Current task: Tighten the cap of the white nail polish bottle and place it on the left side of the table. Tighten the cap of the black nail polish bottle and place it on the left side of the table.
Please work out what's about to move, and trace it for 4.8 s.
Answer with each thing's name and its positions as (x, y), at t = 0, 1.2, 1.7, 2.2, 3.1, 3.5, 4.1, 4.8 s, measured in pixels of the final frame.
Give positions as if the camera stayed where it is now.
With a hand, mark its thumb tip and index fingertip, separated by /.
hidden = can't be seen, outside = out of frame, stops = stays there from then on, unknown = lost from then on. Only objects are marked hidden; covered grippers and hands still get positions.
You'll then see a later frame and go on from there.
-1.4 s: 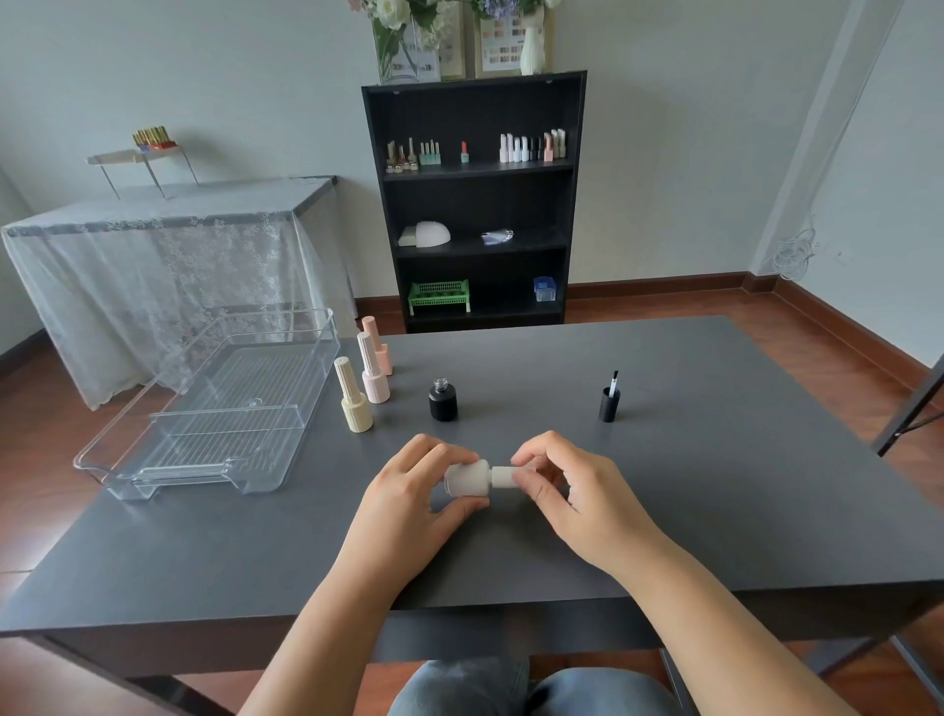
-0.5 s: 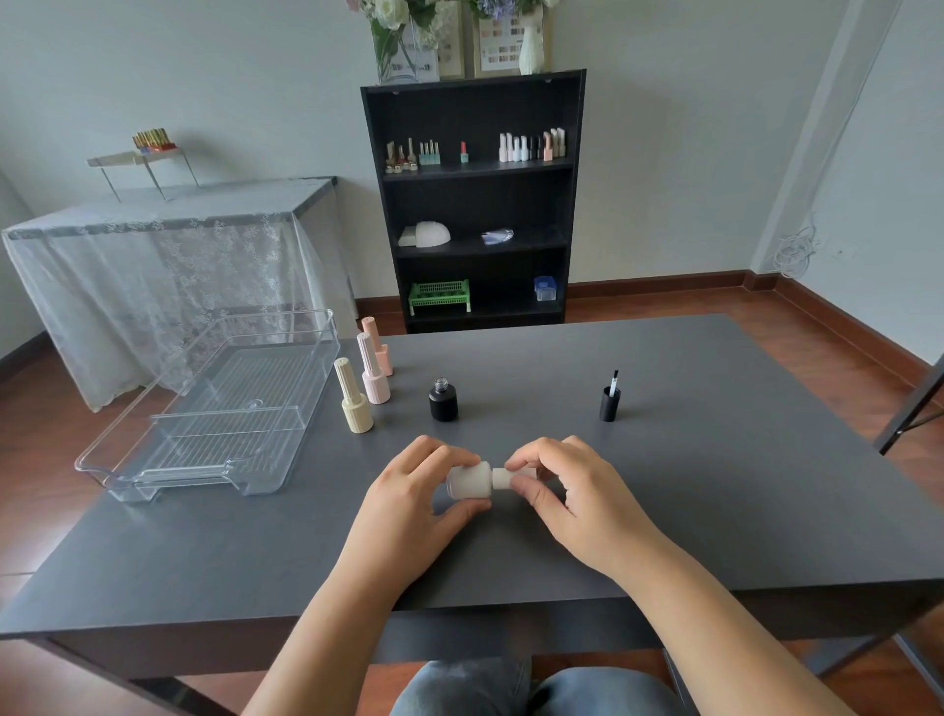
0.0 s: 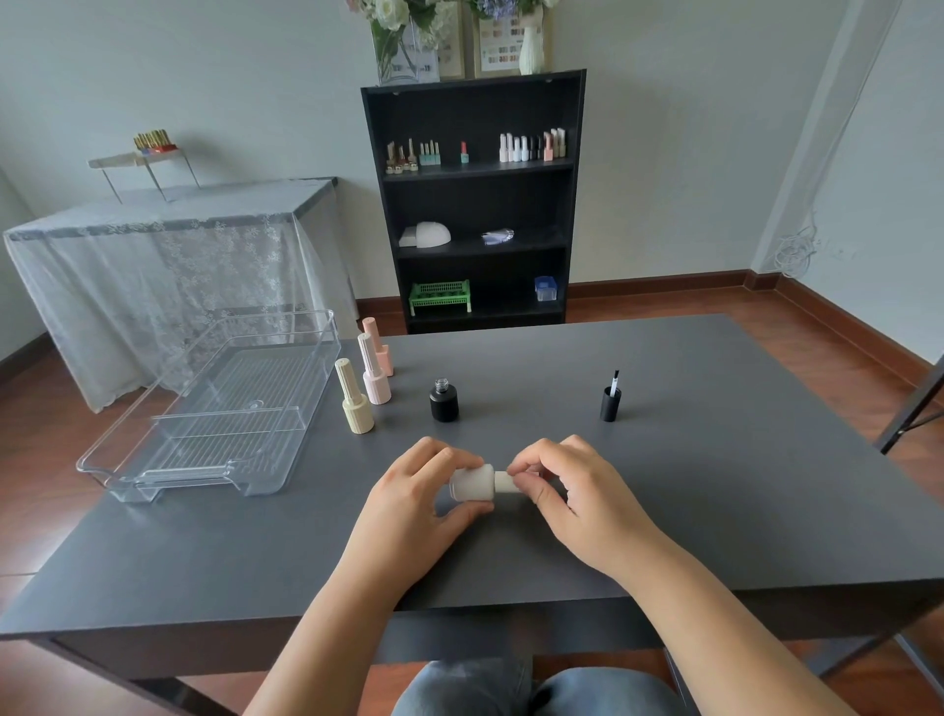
white nail polish bottle: (478, 483) (467, 465) (341, 425) (361, 425) (377, 426) stops
black nail polish bottle: (444, 403) (444, 403) (444, 403) (444, 403) (444, 403) (444, 401) (478, 422) (483, 424)
black brush cap: (609, 403) (609, 403) (609, 403) (610, 400) (594, 397) (589, 400) (570, 415) (560, 424)
left hand: (488, 505)/(481, 465) (476, 490)/(466, 454) (363, 432)/(340, 419) (371, 441)/(353, 419) (475, 426)/(458, 360) (458, 406)/(417, 354) (498, 436)/(490, 403) (496, 442)/(498, 400)
right hand: (517, 474)/(510, 473) (526, 452)/(521, 451) (604, 420)/(649, 382) (605, 410)/(626, 429) (585, 407)/(581, 403) (583, 409)/(577, 403) (554, 424)/(549, 398) (547, 438)/(540, 408)

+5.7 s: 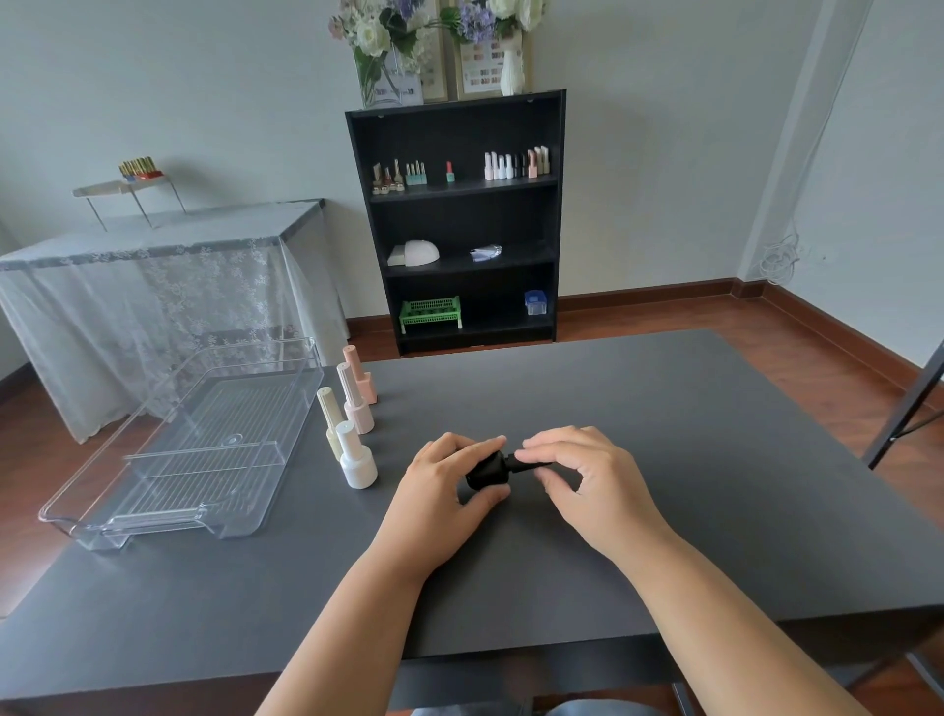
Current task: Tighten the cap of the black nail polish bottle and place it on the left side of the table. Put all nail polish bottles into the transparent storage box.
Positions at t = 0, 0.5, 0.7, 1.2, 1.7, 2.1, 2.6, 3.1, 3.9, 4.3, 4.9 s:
white nail polish bottle: (357, 461) (357, 461) (357, 461) (357, 461) (357, 461) (357, 461) (357, 461) (357, 461) (357, 461) (357, 461) (316, 461)
black nail polish bottle: (487, 471) (489, 469) (486, 467) (487, 469) (488, 469) (488, 471) (484, 470) (489, 480) (424, 499) (401, 493) (366, 470)
black brush cap: (524, 462) (526, 468) (529, 462) (530, 467) (529, 468) (529, 466) (526, 469) (531, 474) (433, 458) (398, 453) (368, 426)
left hand: (506, 486)/(504, 437) (503, 487)/(505, 449) (501, 486)/(501, 446) (501, 487)/(503, 449) (501, 488)/(503, 448) (502, 488)/(503, 452) (500, 486)/(503, 450) (502, 495)/(504, 458) (412, 518)/(389, 484) (349, 480)/(341, 463) (312, 436)/(307, 406)
right hand: (542, 470)/(520, 453) (538, 450)/(519, 443) (532, 473)/(515, 450) (529, 481)/(512, 460) (527, 484)/(513, 461) (524, 469)/(519, 452) (517, 475)/(507, 452) (525, 474)/(516, 462) (422, 460)/(420, 447) (385, 459)/(389, 447) (361, 436)/(364, 429)

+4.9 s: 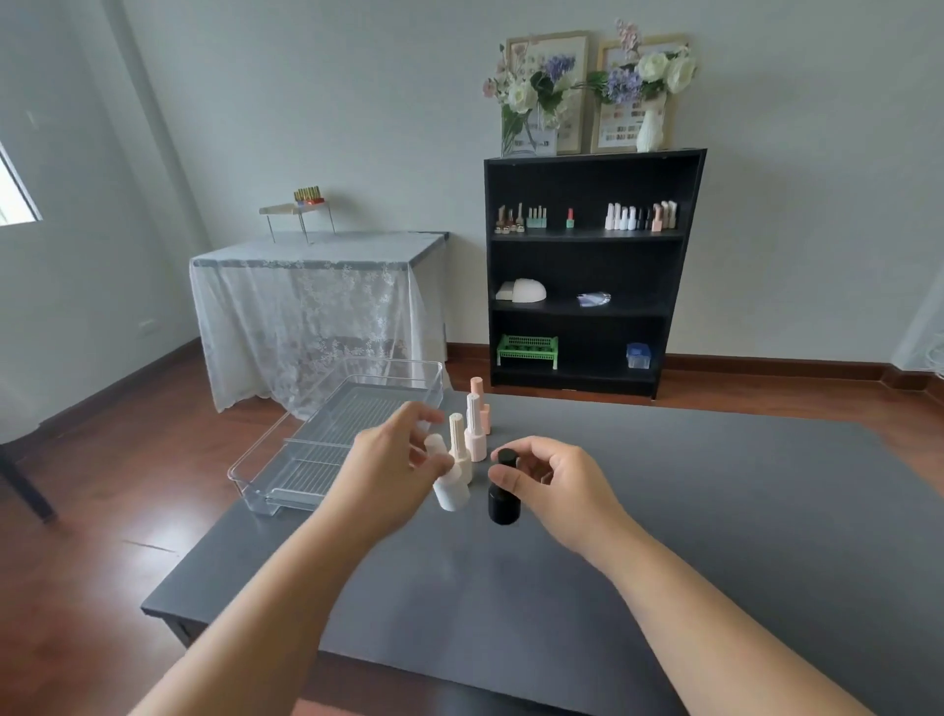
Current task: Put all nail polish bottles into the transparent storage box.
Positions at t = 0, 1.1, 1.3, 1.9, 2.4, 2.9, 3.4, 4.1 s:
white nail polish bottle: (448, 481) (350, 377) stops
black nail polish bottle: (504, 503) (367, 375) (361, 375) stops
black brush cap: (507, 462) (374, 357) (368, 357) stops
cream nail polish bottle: (460, 455) (460, 455) (460, 455) (460, 455) (460, 455) (437, 399) (385, 370) (389, 381)
pale pink nail polish bottle: (475, 435) (475, 435) (475, 435) (475, 435) (475, 435) (474, 408) (406, 361) (404, 380)
left hand: (446, 458)/(447, 430) (343, 360)/(354, 352) (346, 357)/(358, 349) (355, 344)/(360, 324) (438, 403)/(442, 393) (429, 361)/(424, 362) (382, 346)/(383, 343) (384, 353)/(388, 337)
right hand: (491, 467)/(493, 461) (374, 363)/(378, 363) (369, 362)/(375, 358) (370, 362)/(375, 343) (457, 392)/(447, 383) (465, 377)/(463, 360) (408, 336)/(403, 328) (405, 352)/(395, 343)

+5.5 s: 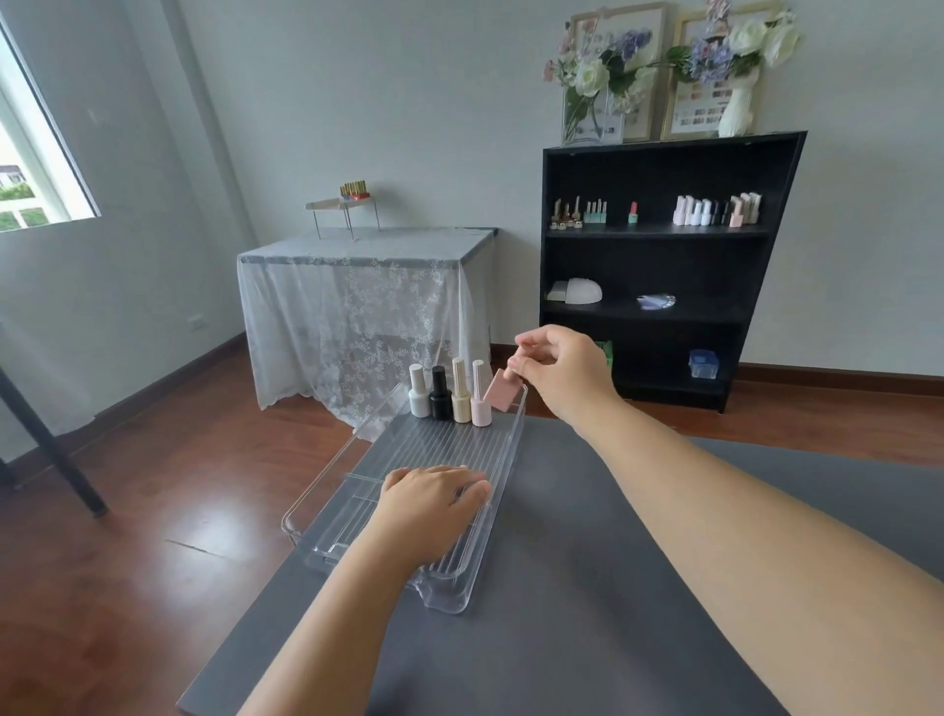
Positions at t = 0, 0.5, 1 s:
peach square nail polish bottle: (503, 388) (505, 413) (502, 410)
left hand: (478, 475)/(475, 497) (477, 477)/(462, 510) (480, 478)/(458, 516)
right hand: (514, 358)/(516, 343) (500, 389)/(498, 376) (494, 385)/(492, 365)

